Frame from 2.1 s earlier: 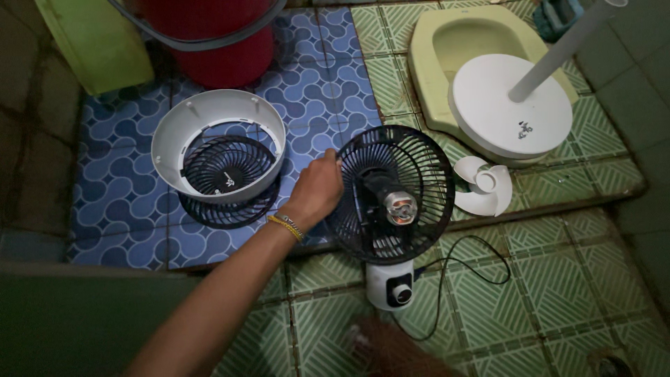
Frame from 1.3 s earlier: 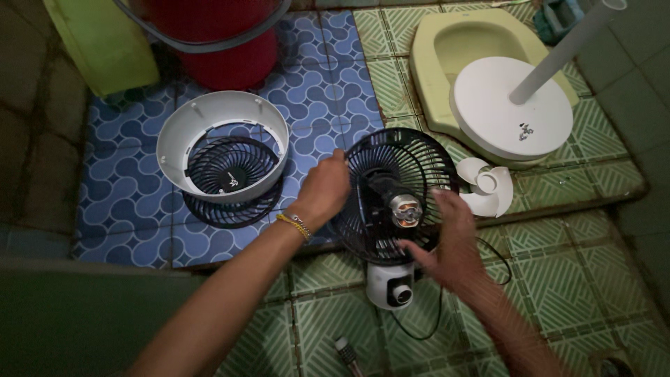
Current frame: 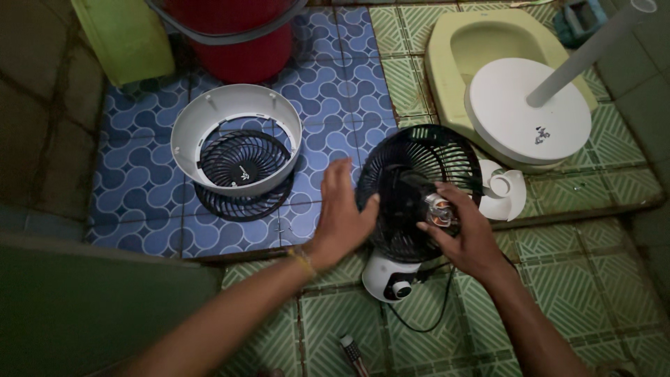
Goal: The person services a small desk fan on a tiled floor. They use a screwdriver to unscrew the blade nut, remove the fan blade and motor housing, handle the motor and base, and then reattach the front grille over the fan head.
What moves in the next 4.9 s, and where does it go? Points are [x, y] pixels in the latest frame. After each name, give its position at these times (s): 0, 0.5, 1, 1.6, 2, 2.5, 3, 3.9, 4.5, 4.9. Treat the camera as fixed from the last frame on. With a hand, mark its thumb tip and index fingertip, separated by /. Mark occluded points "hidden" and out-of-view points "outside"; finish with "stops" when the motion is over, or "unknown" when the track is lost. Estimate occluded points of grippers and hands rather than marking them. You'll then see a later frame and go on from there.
black rear fan grille with white control base: [417, 199] [416, 198] [412, 198] [404, 197] [404, 199] stops
fan motor in black housing: [431, 205] [423, 207] [418, 206] [413, 209] [409, 210] [404, 213] [405, 212] [405, 194] [406, 179] [407, 179]
left hand: [376, 200]/[352, 160] [403, 224]/[402, 198] [399, 224]/[397, 202] [394, 229]/[418, 184] [400, 232]/[418, 186] [393, 234]/[412, 192] [393, 232]/[413, 189] [411, 210]/[406, 158] [414, 192]/[401, 143] [414, 180]/[401, 141]
right hand: [423, 228]/[442, 189] [419, 231]/[432, 192] [414, 228]/[428, 192] [415, 232]/[420, 194] [425, 234]/[437, 190] [424, 226]/[428, 201] [427, 225]/[428, 199] [427, 230]/[429, 205] [429, 235]/[428, 213] [426, 238]/[430, 216]

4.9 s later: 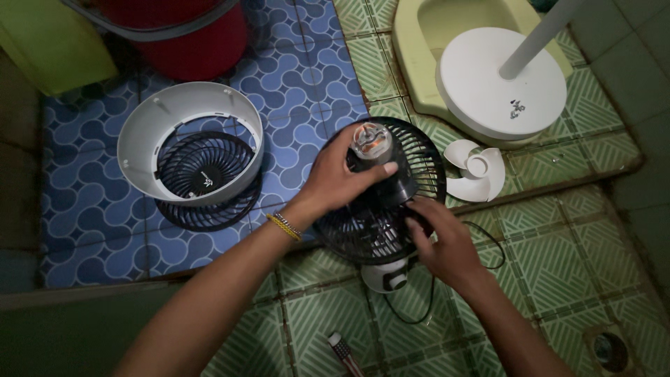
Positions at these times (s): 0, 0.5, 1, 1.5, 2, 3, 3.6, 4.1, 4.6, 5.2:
fan motor in black housing: [383, 168] [399, 173] [406, 181] [388, 181] [375, 190] [403, 215] [445, 240] [468, 267] [435, 272] [435, 266]
left hand: [390, 168]/[375, 127] [391, 156]/[382, 144] [395, 153]/[387, 158] [364, 148]/[374, 156] [350, 161]/[370, 168] [386, 181]/[391, 175] [464, 234]/[436, 196] [490, 310]/[474, 240] [378, 237]/[378, 210] [406, 297]/[401, 282]
right hand: [409, 225]/[412, 203] [418, 221]/[431, 198] [416, 228]/[433, 203] [417, 241]/[429, 219] [390, 254]/[395, 232] [432, 252]/[430, 245] [468, 277]/[475, 215] [443, 294]/[441, 290] [422, 300]/[432, 268] [438, 291]/[434, 266]

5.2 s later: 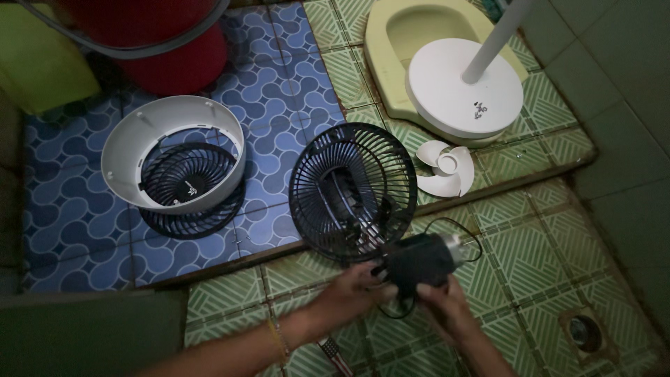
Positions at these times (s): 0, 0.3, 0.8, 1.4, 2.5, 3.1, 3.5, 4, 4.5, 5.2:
black rear fan grille with white control base: [353, 196] [353, 196] [353, 196] [353, 196] [353, 196] [353, 196] [353, 196] [353, 196] [340, 200] [326, 207]
fan motor in black housing: [419, 263] [404, 266] [403, 263] [405, 280] [399, 298] [382, 307] [372, 313] [364, 319] [364, 317] [359, 321]
left hand: [393, 293]/[387, 280] [394, 294]/[392, 268] [395, 294]/[389, 261] [387, 309]/[381, 265] [382, 324]/[378, 275] [377, 335]/[374, 284] [359, 343]/[364, 285] [347, 348]/[352, 292] [306, 264]/[317, 268] [284, 253]/[296, 249]
right hand: [423, 287]/[419, 264] [410, 280]/[403, 266] [435, 274]/[415, 269] [411, 299]/[423, 253] [412, 322]/[414, 286] [378, 336]/[378, 289] [374, 344]/[372, 301] [369, 353]/[363, 297] [364, 342]/[365, 299] [356, 342]/[361, 301]

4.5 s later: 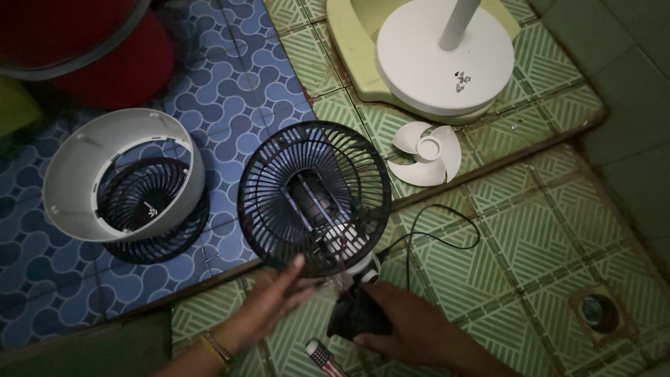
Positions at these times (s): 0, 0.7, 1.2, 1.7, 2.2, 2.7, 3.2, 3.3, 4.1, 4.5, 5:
black rear fan grille with white control base: [315, 202] [304, 209] [306, 210] [321, 202] [326, 199] stops
fan motor in black housing: [359, 316] [355, 320] [355, 322] [366, 319] [371, 320] [374, 318] [375, 312] [373, 308] [369, 306] [364, 316] [378, 313]
left hand: [298, 266]/[312, 266] [275, 256]/[288, 249] [277, 254]/[288, 247] [292, 254]/[302, 254] [300, 249]/[309, 249] [305, 250]/[309, 251] [304, 255]/[307, 253] [305, 256]/[309, 255] [370, 349]/[338, 264] [364, 355]/[339, 273] [375, 358]/[351, 272]
right hand: [361, 344]/[360, 297] [352, 344]/[357, 299] [351, 342]/[358, 302] [364, 330]/[366, 306] [366, 326]/[368, 306] [368, 318]/[368, 300] [365, 296]/[367, 296] [367, 293]/[366, 294] [359, 284]/[367, 297] [364, 280]/[382, 310] [404, 270]/[393, 274]

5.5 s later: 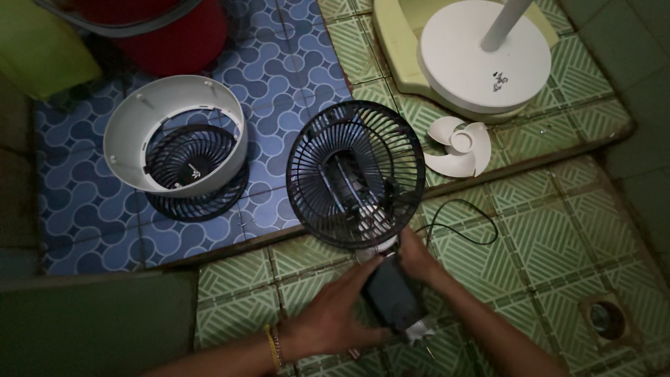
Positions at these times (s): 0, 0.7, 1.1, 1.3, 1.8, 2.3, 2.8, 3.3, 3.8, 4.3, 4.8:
black rear fan grille with white control base: [356, 179] [384, 169] [386, 169] [385, 170] stops
fan motor in black housing: [395, 297] [397, 290] [391, 289] [389, 288] [378, 280] [387, 282] [382, 285] [383, 284] [377, 285] [371, 276] [380, 279]
left hand: [386, 337]/[375, 255] [383, 328]/[377, 249] [378, 327]/[374, 248] [377, 325]/[371, 247] [366, 316]/[364, 241] [372, 320]/[371, 245] [317, 245]/[316, 243] [321, 195]/[323, 188] [309, 195]/[314, 185] [302, 235]/[306, 238] [324, 244]/[332, 249]
right hand: [384, 241]/[379, 207] [387, 243]/[398, 222] [382, 243]/[396, 219] [379, 244]/[392, 219] [386, 246]/[399, 220] [400, 309]/[396, 266] [388, 325]/[390, 263] [387, 324]/[394, 260] [380, 326]/[386, 255] [371, 315]/[385, 251] [376, 316]/[397, 254]

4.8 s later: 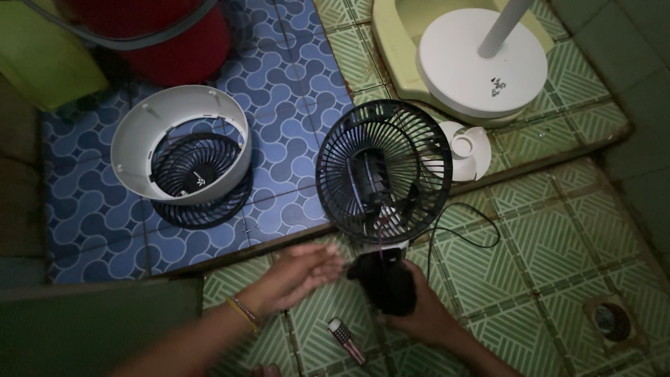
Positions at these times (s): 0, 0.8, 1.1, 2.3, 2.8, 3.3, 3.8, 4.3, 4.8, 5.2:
black rear fan grille with white control base: [384, 176] [384, 176] [384, 176] [384, 176] [384, 176] [377, 182] [370, 186] [370, 190] [375, 184] [375, 184]
fan motor in black housing: [384, 284] [387, 283] [389, 282] [434, 284] [411, 293] [407, 294] [407, 293] [408, 288] [413, 288] [422, 284]
left hand: [327, 250]/[335, 254] [334, 269]/[344, 267] [304, 236]/[309, 234] [338, 233]/[342, 235] [375, 275]/[373, 269] [383, 205]/[384, 197] [377, 232]/[374, 214] [376, 230]/[380, 211] [339, 286]/[333, 273] [333, 259]/[330, 243]
right hand: [381, 322]/[400, 259] [388, 321]/[400, 258] [388, 319]/[403, 257] [460, 325]/[432, 274] [428, 327]/[414, 282] [424, 326]/[415, 275] [424, 327]/[411, 276] [424, 321]/[415, 275] [427, 321]/[419, 274] [445, 320]/[437, 274]

